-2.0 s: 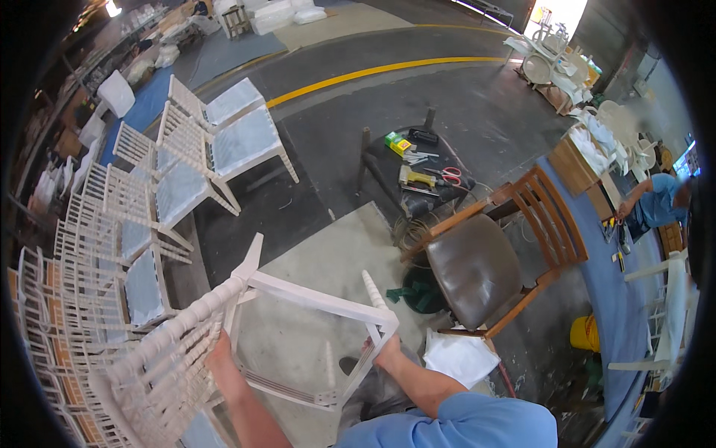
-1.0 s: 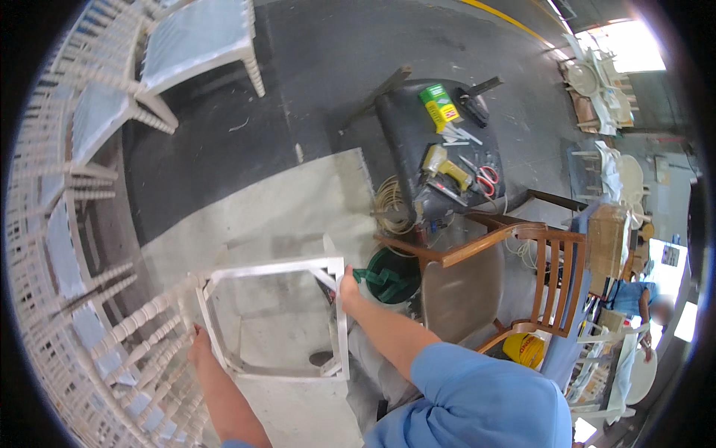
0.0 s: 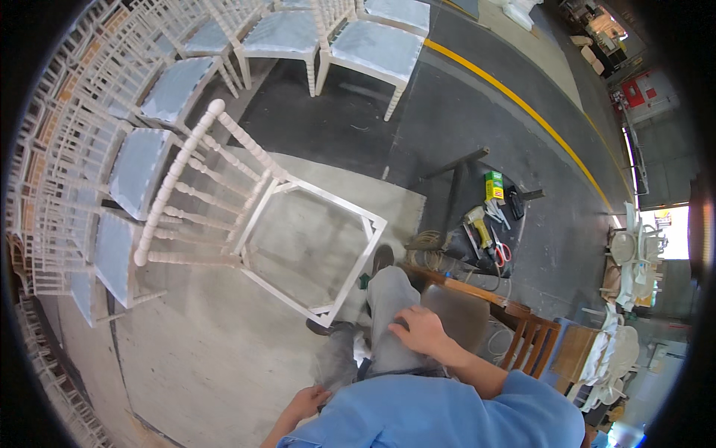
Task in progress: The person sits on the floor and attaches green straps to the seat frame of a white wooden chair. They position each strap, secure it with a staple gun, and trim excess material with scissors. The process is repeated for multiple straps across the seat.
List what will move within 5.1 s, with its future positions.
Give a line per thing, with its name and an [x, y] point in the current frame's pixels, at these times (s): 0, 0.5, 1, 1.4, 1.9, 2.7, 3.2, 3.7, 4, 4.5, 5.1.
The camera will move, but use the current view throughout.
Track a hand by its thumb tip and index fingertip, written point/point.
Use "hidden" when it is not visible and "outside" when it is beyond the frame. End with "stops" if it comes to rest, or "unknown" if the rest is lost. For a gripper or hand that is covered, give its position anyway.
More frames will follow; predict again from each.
white wooden chair frame: [252, 222] [252, 222] [252, 222] [252, 222] [252, 222] [262, 214] [256, 220] [255, 223] [255, 246] [266, 265] [266, 265]
green webbing strap: [365, 281] [365, 281] [365, 281] [365, 281] [365, 281] [380, 301] [387, 310] [381, 307] [382, 308] [363, 290] [355, 308]
left hand: [331, 392]/[327, 394] [362, 376]/[357, 386] [373, 340]/[373, 346] [413, 338]/[403, 334] [406, 330]/[402, 323] [350, 297]/[338, 300] [351, 301]/[340, 303] [359, 298]/[347, 300] [371, 310]/[359, 310] [384, 308]/[359, 295] [342, 340]/[340, 327]
right hand: [392, 328]/[398, 318] [463, 302]/[464, 282] [472, 298]/[470, 286] [470, 291]/[469, 280] [469, 285]/[465, 271] [374, 280]/[372, 279] [377, 297]/[372, 296] [394, 309]/[390, 305] [396, 309]/[391, 310] [370, 298]/[363, 299] [388, 227]/[379, 219]

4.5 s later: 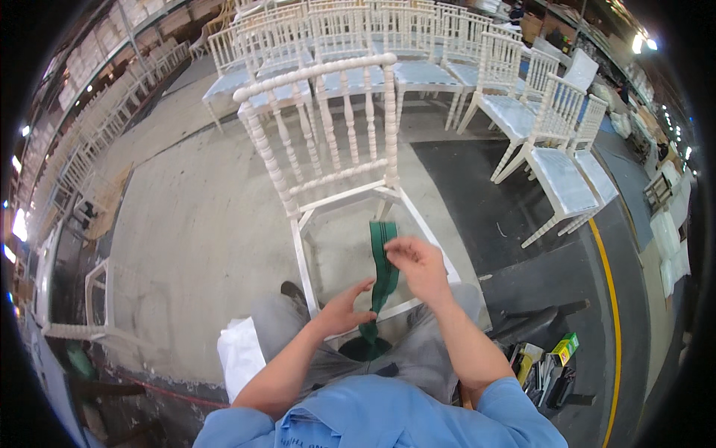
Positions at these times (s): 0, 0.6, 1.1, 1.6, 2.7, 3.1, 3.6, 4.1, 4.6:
green webbing strap: [385, 267] [359, 264] [367, 295] [348, 289] [342, 305] [343, 297] [332, 265] [337, 266] [333, 277]
left hand: [373, 317]/[371, 281] [310, 276]/[324, 270] [386, 347]/[382, 348] [324, 271]/[334, 269] [326, 283]/[328, 283] [330, 271]/[325, 266] [309, 232]/[298, 221] [313, 228]/[303, 216] [317, 232]/[308, 220]
right hand: [390, 255]/[385, 247] [475, 214]/[473, 202] [352, 265]/[347, 267] [359, 324]/[356, 323] [339, 280]/[336, 273] [341, 265]/[338, 261] [315, 214]/[315, 213] [310, 211]/[313, 212] [340, 224]/[341, 221]

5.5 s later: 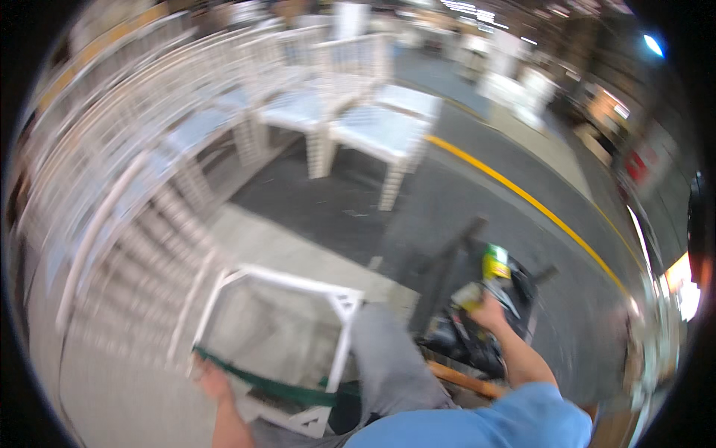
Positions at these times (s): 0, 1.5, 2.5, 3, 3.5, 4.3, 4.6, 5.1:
green webbing strap: [263, 383] [260, 377] [265, 377] [261, 373] [259, 379] [265, 384] [271, 389] [250, 368]
yellow pneumatic staple gun: [472, 299] [211, 342] [210, 349] [209, 342] [380, 289] [482, 314] stops
left hand: [208, 359]/[194, 350] [214, 359]/[198, 350] [212, 360]/[203, 354] [212, 360]/[203, 353] [194, 361]/[187, 358] [289, 388]/[301, 383] [328, 405]/[339, 401] [301, 386]/[313, 380]
right hand: [468, 310]/[478, 292] [203, 347]/[211, 345] [203, 353]/[210, 351] [201, 347]/[209, 345] [372, 283]/[376, 275] [480, 304]/[484, 310] [474, 284]/[475, 278] [414, 303]/[409, 292]

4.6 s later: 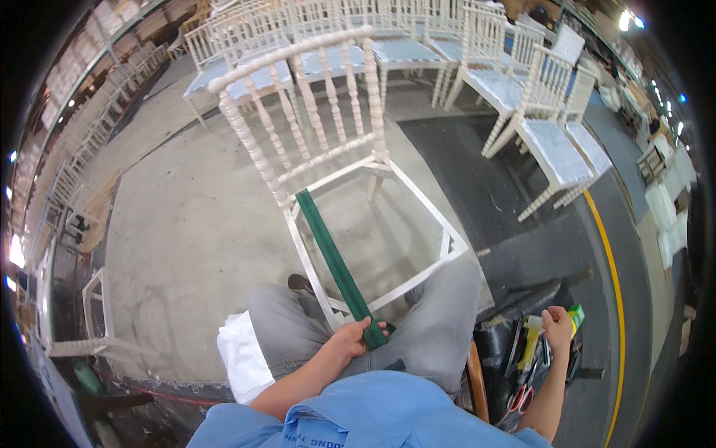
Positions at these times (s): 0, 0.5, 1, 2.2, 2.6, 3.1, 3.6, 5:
green webbing strap: [338, 267] [335, 241] [340, 241] [327, 231] [334, 217] [324, 223] [332, 249] [329, 252]
left hand: [367, 314]/[378, 319] [360, 285]/[373, 288] [375, 295]/[385, 299] unknown
right hand: [544, 313]/[547, 310] [501, 281]/[502, 270] [368, 284]/[372, 288] [369, 295]/[371, 299] [377, 276]/[359, 284] [360, 276]/[346, 276] [359, 286]/[351, 286] [354, 265]/[346, 270]

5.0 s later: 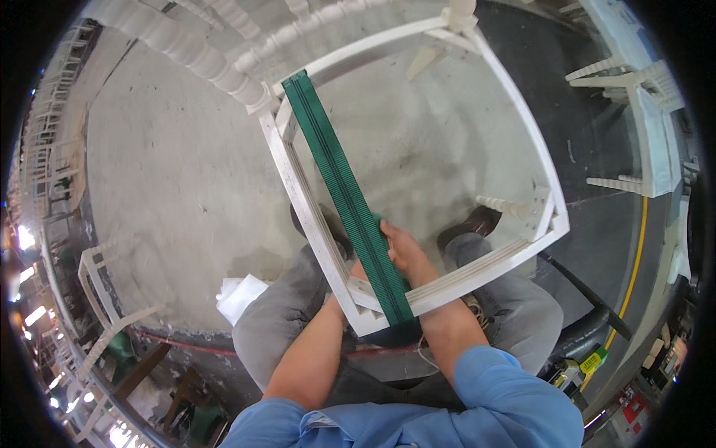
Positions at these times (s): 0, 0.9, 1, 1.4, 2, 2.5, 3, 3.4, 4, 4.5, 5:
green webbing strap: [349, 202] [357, 181] [371, 175] [369, 174] [386, 170] [388, 169] [384, 170] [369, 168] [366, 208] [350, 215] [361, 207]
yellow pneumatic staple gun: [568, 376] [560, 369] [567, 375] [583, 389] [447, 340] [434, 343] [450, 361] [507, 401] [499, 401] [449, 369] [437, 342]
left hand: [378, 244]/[380, 254] [376, 231]/[380, 235] [381, 232]/[384, 235] [388, 232]/[392, 233] [399, 228]/[404, 224] [400, 230]/[404, 222] [394, 227]/[398, 215] [373, 271]/[371, 261] [414, 311]/[412, 302] [382, 284]/[393, 281] [387, 273]/[398, 269]
right hand: [387, 217]/[374, 225] [547, 372]/[555, 367] [552, 376]/[562, 371] [561, 396]/[579, 376] [418, 342]/[434, 335] [406, 346]/[422, 337] [424, 361]/[434, 352] [499, 394]/[500, 382] [483, 395]/[484, 384] [423, 366]/[432, 354] [414, 336]/[426, 334]

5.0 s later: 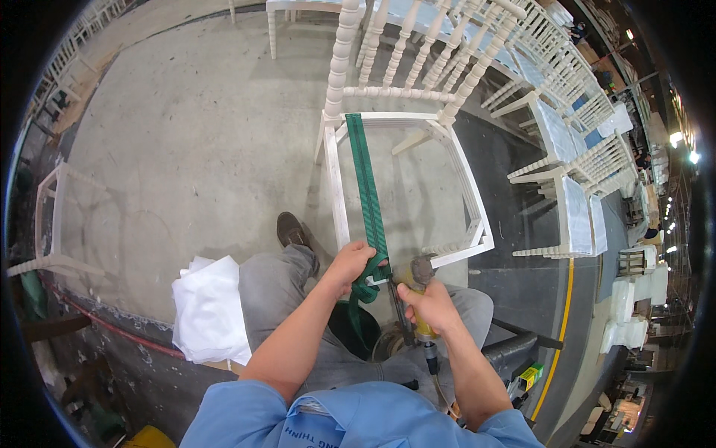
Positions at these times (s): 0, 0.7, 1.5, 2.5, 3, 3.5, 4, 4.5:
yellow pneumatic staple gun: [416, 289] [407, 294] [541, 381] [500, 385] stops
red-handled scissors: [471, 427] [471, 427] [471, 427] [470, 423] [516, 421] [423, 288] [414, 282] [425, 288]
left hand: [375, 250]/[380, 253] [375, 250]/[381, 253] [372, 280]/[375, 268] [371, 280]/[368, 273] [372, 258]/[377, 265] [375, 261]/[380, 267] [380, 280]/[386, 283] [382, 295]/[390, 296]
right hand: [398, 287]/[403, 293] [387, 291]/[396, 292] [540, 368]/[535, 367] [460, 425]/[475, 422] [501, 422]/[513, 411] [421, 302]/[425, 276] [412, 291]/[409, 273] [419, 296]/[424, 275]

